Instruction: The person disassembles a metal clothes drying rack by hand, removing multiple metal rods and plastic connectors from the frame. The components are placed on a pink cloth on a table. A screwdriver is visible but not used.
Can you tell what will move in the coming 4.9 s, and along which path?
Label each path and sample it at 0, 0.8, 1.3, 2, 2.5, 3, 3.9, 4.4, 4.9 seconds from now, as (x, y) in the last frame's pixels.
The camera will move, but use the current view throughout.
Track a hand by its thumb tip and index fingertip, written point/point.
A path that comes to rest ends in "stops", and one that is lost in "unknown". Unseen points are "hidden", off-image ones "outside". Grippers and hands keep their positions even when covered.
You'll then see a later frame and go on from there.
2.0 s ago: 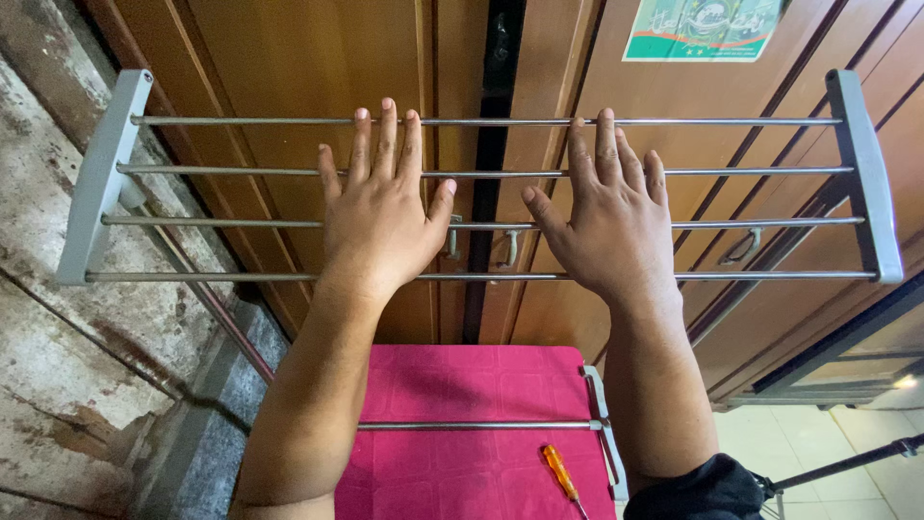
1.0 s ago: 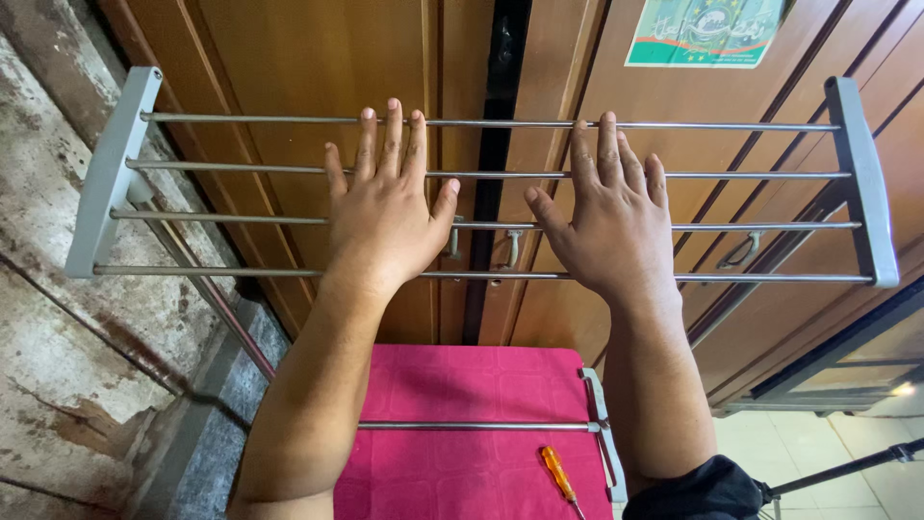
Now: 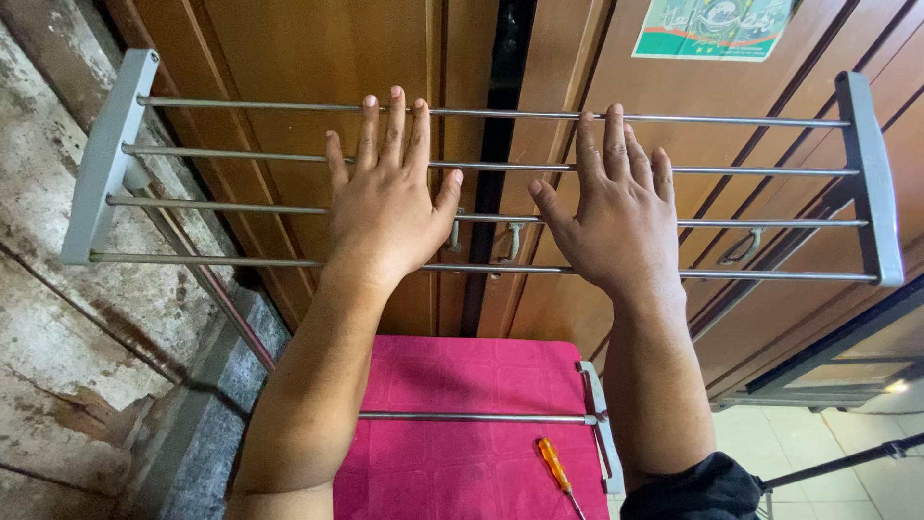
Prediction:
four-rod rack shelf with gray plastic ends: (484, 189) (484, 189) (484, 189) (484, 189) (484, 189) (484, 189) (356, 183) (355, 196) (351, 210)
left hand: (455, 174)/(417, 101) (454, 169)/(416, 97) (454, 165)/(411, 103) (445, 191)/(404, 130) (290, 202)/(232, 128) (27, 254)/outside (7, 232)/outside outside (4, 240)/outside
right hand: (535, 184)/(589, 117) (536, 182)/(590, 112) (532, 181)/(586, 117) (499, 198)/(546, 133) (299, 229)/(305, 161) (29, 277)/(17, 202) (40, 290)/(36, 256) (0, 275)/(4, 288) outside

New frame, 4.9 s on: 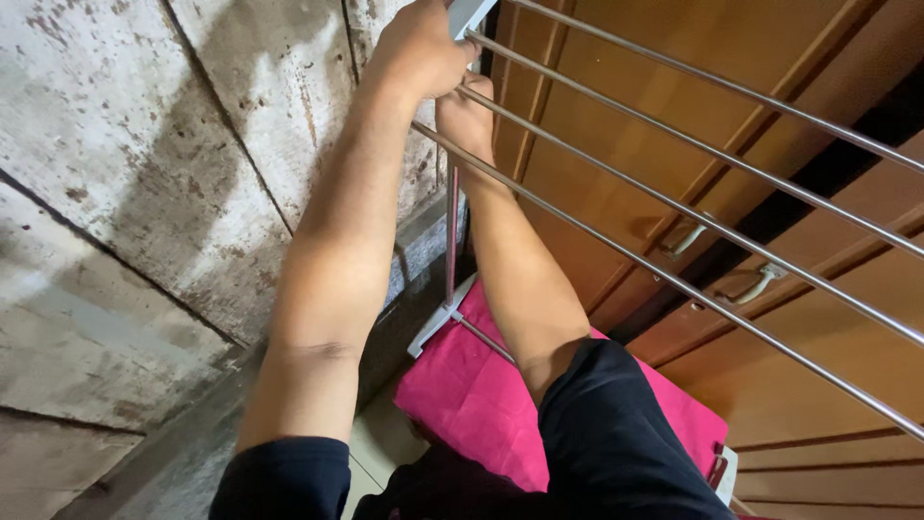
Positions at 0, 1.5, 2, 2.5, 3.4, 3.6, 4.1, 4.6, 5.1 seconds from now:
four-rod rack shelf with gray plastic ends: (693, 173) (718, 164) (785, 236) (820, 281) (865, 313) (891, 350) outside (906, 399) (760, 386)
left hand: (474, 48)/(455, 12) (491, 30)/(473, 12) (519, 44)/(498, 18) (636, 113)/(632, 89) outside outside unknown
right hand: (437, 71)/(430, 82) (454, 84)/(458, 83) (689, 208)/(761, 141) (707, 258)/(764, 184) outside outside outside outside outside/(923, 456)

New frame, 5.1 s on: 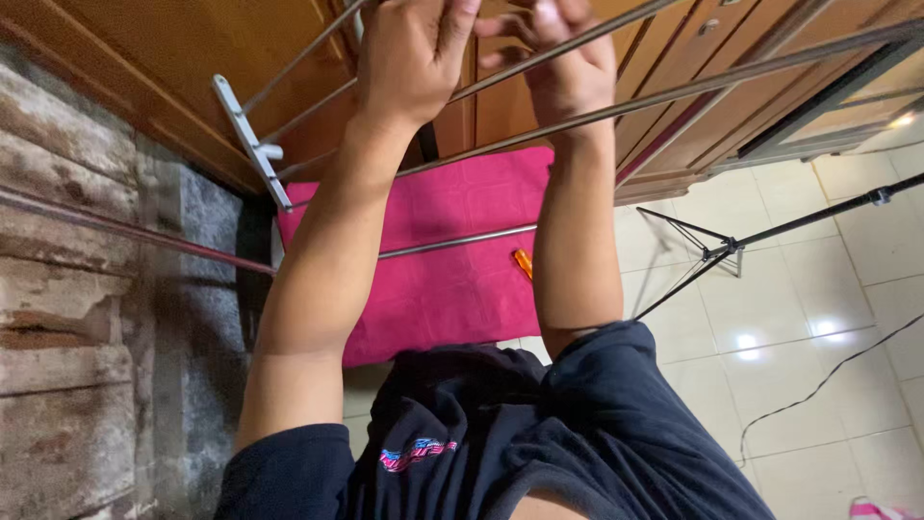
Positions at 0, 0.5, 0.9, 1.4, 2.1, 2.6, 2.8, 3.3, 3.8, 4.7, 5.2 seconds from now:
four-rod rack shelf with gray plastic ends: (448, 58) (398, 122) (397, 142) (400, 172) (408, 170) (396, 161) stops
left hand: outside/(470, 9) (436, 86)/(408, 112) (455, 115)/(429, 133) (453, 146)/(440, 152) (421, 187)/(399, 167) (411, 180)/(389, 160) (407, 173)/(384, 153) (403, 175)/(381, 154) (410, 179)/(387, 157) (379, 201)/(360, 180) (259, 243)/(236, 236)
right hand: (548, 7)/outside (586, 149)/(521, 110) (539, 157)/(511, 146) (525, 172)/(498, 165) (518, 172)/(504, 177) (456, 179)/(464, 153) (436, 181)/(437, 158) (430, 185)/(430, 171) (438, 187)/(440, 179) (440, 179)/(440, 173) (434, 184)/(432, 179)

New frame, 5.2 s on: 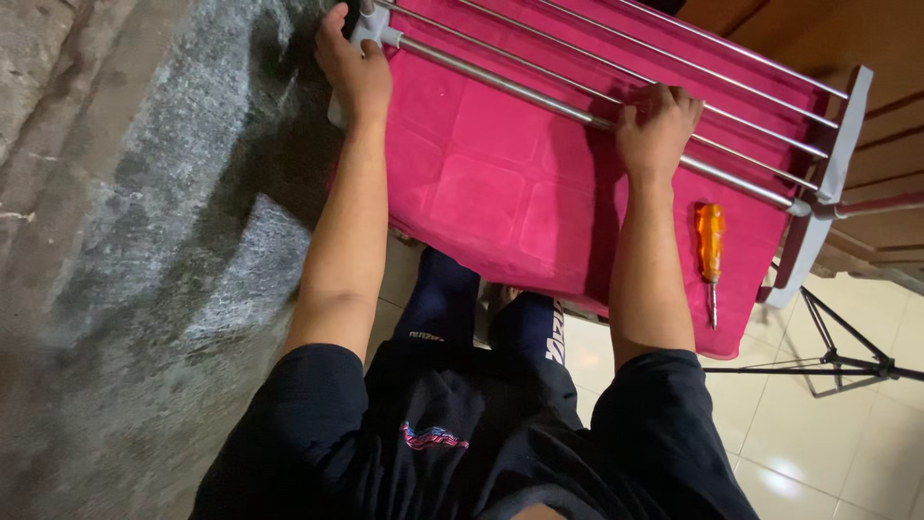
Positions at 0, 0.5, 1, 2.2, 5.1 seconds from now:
thick metal tube: (367, 6) (367, 6) outside hidden outside
left hand: (365, 40)/(343, 7) (373, 25)/(348, 1) outside outside outside
right hand: (636, 109)/(639, 102) (457, 36)/(451, 8) outside unknown

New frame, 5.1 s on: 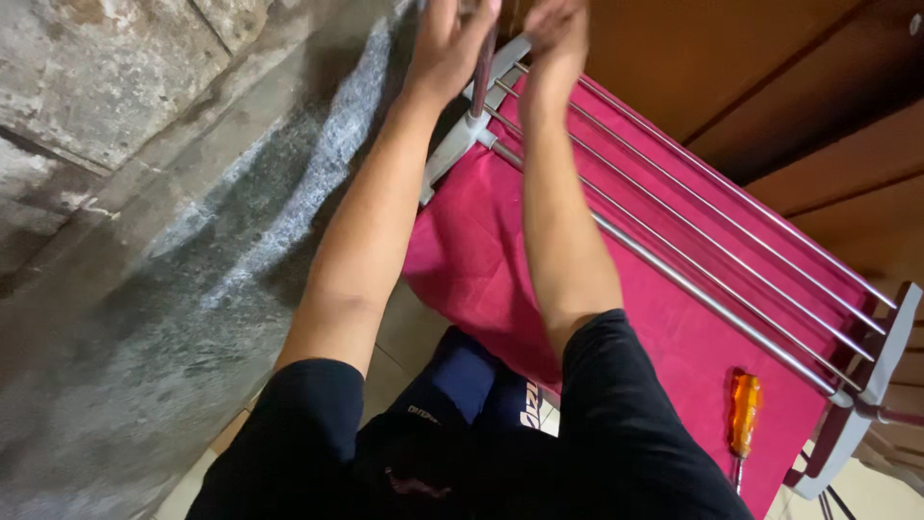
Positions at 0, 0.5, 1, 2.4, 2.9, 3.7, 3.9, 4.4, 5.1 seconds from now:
thick metal tube: (489, 32) (497, 24) hidden (491, 30) (483, 39) (481, 35) (481, 36) (492, 22) (493, 13)
left hand: (488, 26)/(486, 12) outside unknown
right hand: (570, 12)/(549, 20) (459, 91)/(467, 92) (459, 73)/(467, 77) (475, 39)/(480, 30) outside/(488, 26) outside/(491, 17) outside/(477, 6) outside outside

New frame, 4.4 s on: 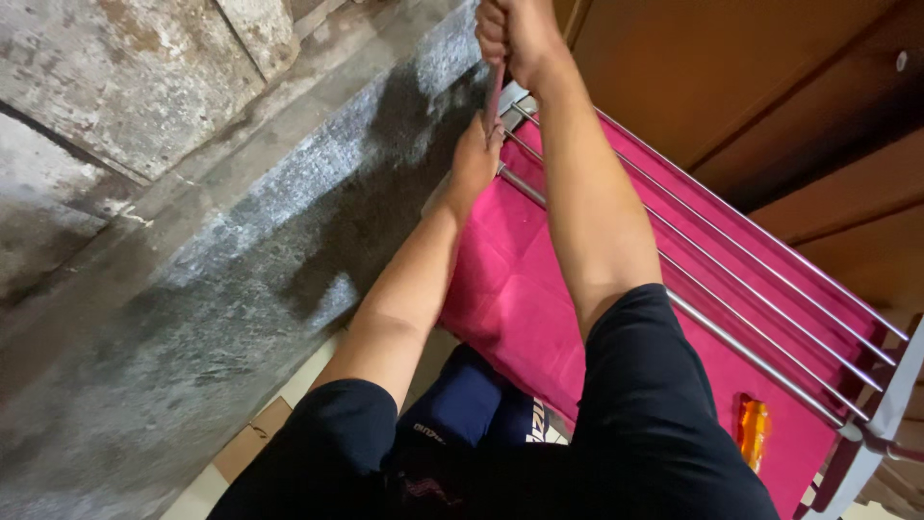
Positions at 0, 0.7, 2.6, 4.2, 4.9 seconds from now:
thick metal tube: (502, 43) (503, 35) (653, 228) (682, 269) (667, 265)
left hand: (500, 126)/(496, 118) (505, 124)/(499, 117) (638, 234)/(646, 210) (674, 264)/(680, 256) outside
right hand: outside/(507, 20) outside/(505, 22) (682, 258)/(700, 260) (736, 330)/(753, 320) unknown

